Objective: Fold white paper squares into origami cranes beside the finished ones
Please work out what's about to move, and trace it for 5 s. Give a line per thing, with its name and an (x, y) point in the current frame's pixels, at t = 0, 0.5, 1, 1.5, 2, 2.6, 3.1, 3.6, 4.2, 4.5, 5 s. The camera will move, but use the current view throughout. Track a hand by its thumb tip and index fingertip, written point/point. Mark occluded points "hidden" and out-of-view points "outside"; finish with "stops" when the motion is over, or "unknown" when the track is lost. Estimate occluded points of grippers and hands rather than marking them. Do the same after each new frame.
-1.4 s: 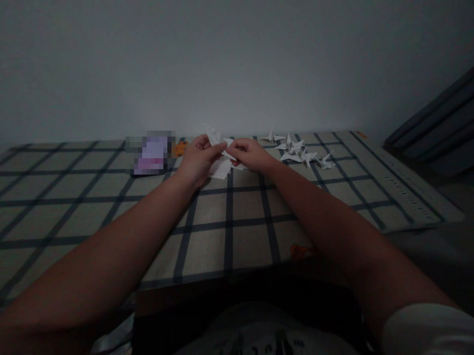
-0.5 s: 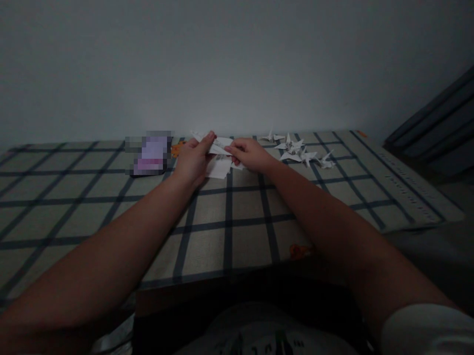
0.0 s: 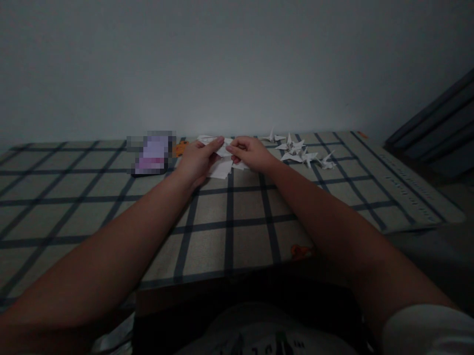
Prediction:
white paper origami crane: (221, 150) (224, 151) (223, 147) (221, 141) (221, 140) (221, 139) stops
right hand: (224, 147)/(230, 153) (223, 157)/(225, 152) (227, 150)/(227, 150) (228, 145)/(228, 147) stops

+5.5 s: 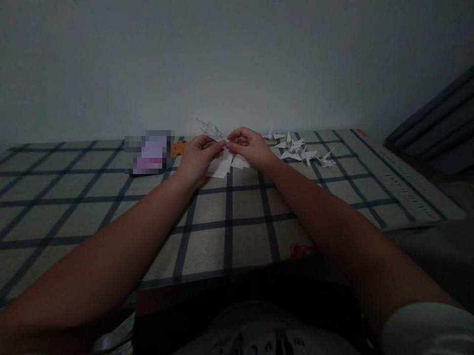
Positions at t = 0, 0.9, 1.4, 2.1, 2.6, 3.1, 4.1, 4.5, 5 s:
white paper origami crane: (218, 135) (219, 136) (221, 137) (226, 143) (228, 143) (227, 144) (231, 147) stops
left hand: (227, 143)/(219, 147) (225, 145)/(218, 146) (228, 149)/(219, 151) (226, 143)/(225, 151) (228, 142)/(226, 149) (230, 146)/(224, 148) (231, 147)/(229, 146) (235, 150)/(232, 149) (235, 151)/(232, 149)
right hand: (225, 146)/(228, 140) (227, 148)/(229, 141) (226, 150)/(227, 141) (227, 144)/(232, 148) (227, 142)/(234, 147) (225, 141)/(232, 147) (226, 137)/(233, 145) (227, 142)/(234, 147) (230, 140)/(238, 146)

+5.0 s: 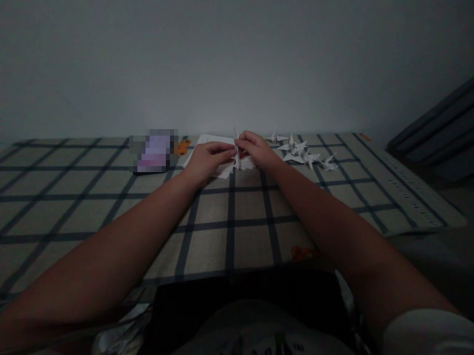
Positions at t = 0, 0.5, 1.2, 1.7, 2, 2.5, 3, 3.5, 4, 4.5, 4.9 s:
white paper origami crane: (237, 148) (231, 147) (230, 145) (231, 141) (230, 141) (229, 144) (229, 149) (229, 149) (229, 149) (230, 158) (229, 160)
left hand: (238, 152)/(235, 149) (230, 147)/(225, 136) (229, 145)/(229, 143) (230, 141)/(228, 142) (230, 141)/(227, 143) (227, 144)/(224, 147) (229, 149)/(224, 137) (231, 149)/(226, 133) (230, 140)/(232, 144) (236, 155)/(233, 157) (236, 152)/(236, 158)
right hand: (234, 141)/(241, 147) (232, 146)/(236, 145) (230, 143)/(231, 143) (231, 138)/(231, 140) (231, 141)/(233, 145) (230, 144)/(235, 147) (231, 149)/(235, 139) (230, 145)/(233, 145) (232, 143)/(236, 144) (235, 153)/(236, 149) (236, 149)/(236, 148)

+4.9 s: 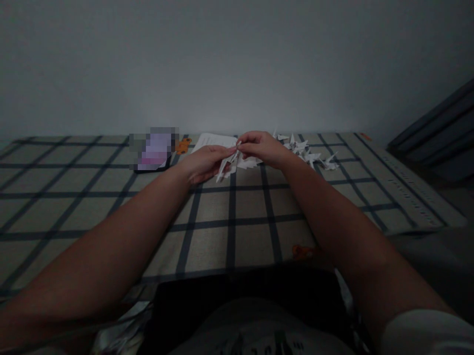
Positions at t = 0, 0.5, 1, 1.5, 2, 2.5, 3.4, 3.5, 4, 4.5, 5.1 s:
white paper origami crane: (230, 159) (228, 158) (228, 149) (226, 146) (224, 145) (223, 143) (227, 139) stops
left hand: (237, 151)/(237, 157) (237, 149)/(233, 157) (234, 141)/(233, 146) (231, 140)/(229, 145) (230, 138)/(229, 146) (227, 137)/(226, 143) (231, 144)/(229, 135) (231, 142)/(228, 134) (230, 142)/(226, 135) (229, 139)/(225, 133) (227, 142)/(228, 137)
right hand: (237, 148)/(237, 147) (235, 150)/(237, 148) (237, 142)/(237, 143) (234, 141)/(233, 141) (233, 140)/(232, 144) (236, 139)/(235, 142) (234, 144)/(231, 144) (233, 144)/(229, 144) (229, 145)/(227, 145) (228, 142)/(229, 142) (233, 141)/(230, 137)

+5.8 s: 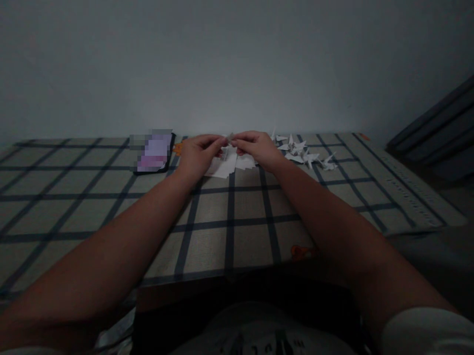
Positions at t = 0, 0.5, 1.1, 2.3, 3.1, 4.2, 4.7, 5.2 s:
left hand: (227, 139)/(227, 143) (229, 143)/(225, 143) (228, 150)/(223, 137) (228, 149)/(216, 127) (228, 150)/(219, 128) (226, 143)/(222, 145) (227, 147)/(222, 148) (225, 146)/(217, 139)
right hand: (230, 143)/(228, 141) (230, 143)/(232, 145) (230, 148)/(232, 139) (230, 146)/(237, 149) (231, 147)/(232, 150) (228, 141)/(228, 145) (228, 145)/(230, 146) (231, 147)/(232, 148)

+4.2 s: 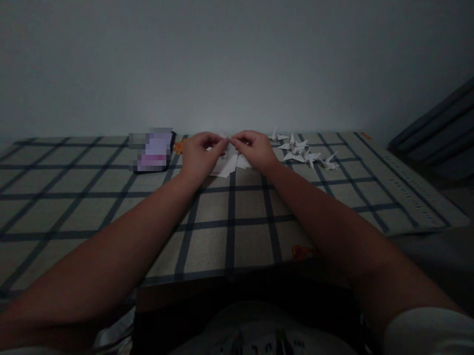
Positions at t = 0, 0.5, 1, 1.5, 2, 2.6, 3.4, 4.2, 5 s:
left hand: (227, 142)/(223, 144) (227, 146)/(223, 147) (226, 145)/(218, 137) (224, 149)/(213, 134) (218, 138)/(202, 126) (227, 143)/(214, 126) (233, 151)/(226, 138) (225, 141)/(223, 139) (223, 147)/(222, 133)
right hand: (229, 140)/(229, 144) (229, 144)/(230, 145) (232, 146)/(233, 147) (232, 147)/(234, 152) (233, 133)/(233, 136) (225, 142)/(235, 150) (225, 139)/(232, 138) (232, 139)/(230, 136) (244, 135)/(240, 135)

